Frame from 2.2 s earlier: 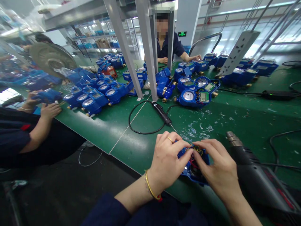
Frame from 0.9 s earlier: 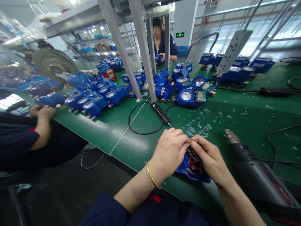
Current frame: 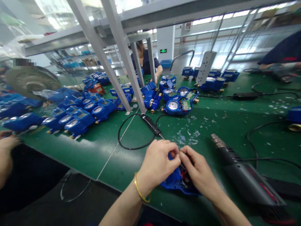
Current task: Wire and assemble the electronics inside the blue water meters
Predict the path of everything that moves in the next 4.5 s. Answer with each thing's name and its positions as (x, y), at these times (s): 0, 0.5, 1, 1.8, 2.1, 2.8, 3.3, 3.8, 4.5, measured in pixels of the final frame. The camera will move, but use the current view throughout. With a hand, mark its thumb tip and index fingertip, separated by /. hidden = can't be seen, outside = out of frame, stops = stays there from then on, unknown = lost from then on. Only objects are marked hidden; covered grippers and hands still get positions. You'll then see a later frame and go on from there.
blue water meter with open wiring compartment: (181, 178) (178, 171) (176, 166) (175, 176) (175, 174) (182, 178) (184, 176) (182, 175) (182, 174)

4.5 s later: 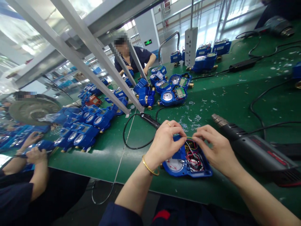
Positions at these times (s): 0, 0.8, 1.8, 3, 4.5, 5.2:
left hand: (185, 138)/(186, 141) (180, 133)/(178, 138) (187, 142)/(189, 144) (191, 138)/(190, 140) (185, 143)/(184, 143) (175, 122)/(176, 133)
right hand: (194, 139)/(193, 141) (192, 143)/(189, 147) (190, 144)/(190, 148) (189, 141)/(187, 144) (187, 137)/(188, 143) (190, 135)/(190, 141)

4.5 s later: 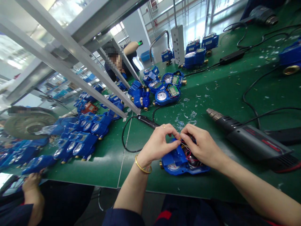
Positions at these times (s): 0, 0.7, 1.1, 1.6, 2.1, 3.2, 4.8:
blue water meter with open wiring compartment: (183, 159) (184, 159) (184, 157) (185, 157) (186, 156) (189, 156) (183, 154)
left hand: (181, 142)/(179, 142) (169, 122)/(171, 133) (169, 144)/(164, 130) (173, 156)/(169, 142) (171, 152)/(167, 141) (167, 173)/(152, 154) (160, 134)/(159, 139)
right hand: (182, 135)/(184, 141) (185, 133)/(185, 139) (189, 133)/(190, 138) (200, 131)/(195, 132) (196, 149)/(194, 151) (202, 148)/(193, 137) (202, 150)/(201, 149)

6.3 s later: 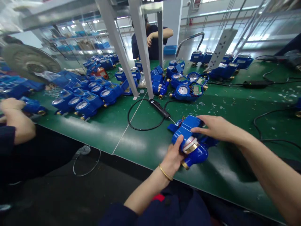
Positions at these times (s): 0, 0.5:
left hand: (181, 135)/(186, 138) (179, 140)/(202, 141)
right hand: (190, 130)/(194, 123) (179, 129)/(188, 124)

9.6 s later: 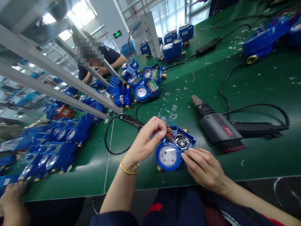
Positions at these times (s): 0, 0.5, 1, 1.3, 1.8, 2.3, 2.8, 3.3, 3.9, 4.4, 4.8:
blue water meter with open wiring compartment: (174, 149) (175, 150) (174, 150) (178, 150) (180, 154) (169, 148) (169, 152) (168, 151) stops
left hand: (167, 131)/(167, 137) (182, 138)/(179, 139) (183, 139)/(181, 143) (168, 133)/(161, 137) (164, 123)/(161, 132) (171, 134)/(166, 138) (162, 130)/(160, 138) (157, 130)/(155, 139) (154, 128)/(150, 139) (154, 130)/(150, 141) (152, 131)/(148, 142)
right hand: (189, 163)/(181, 157) (189, 162)/(181, 155) (190, 163)/(181, 155) (193, 165)/(186, 158) (187, 150)/(185, 141) (179, 138)/(178, 140) (169, 131)/(170, 135) (170, 129)/(175, 129) (177, 125)/(180, 130) (166, 135)/(163, 135) (164, 135)/(164, 141)

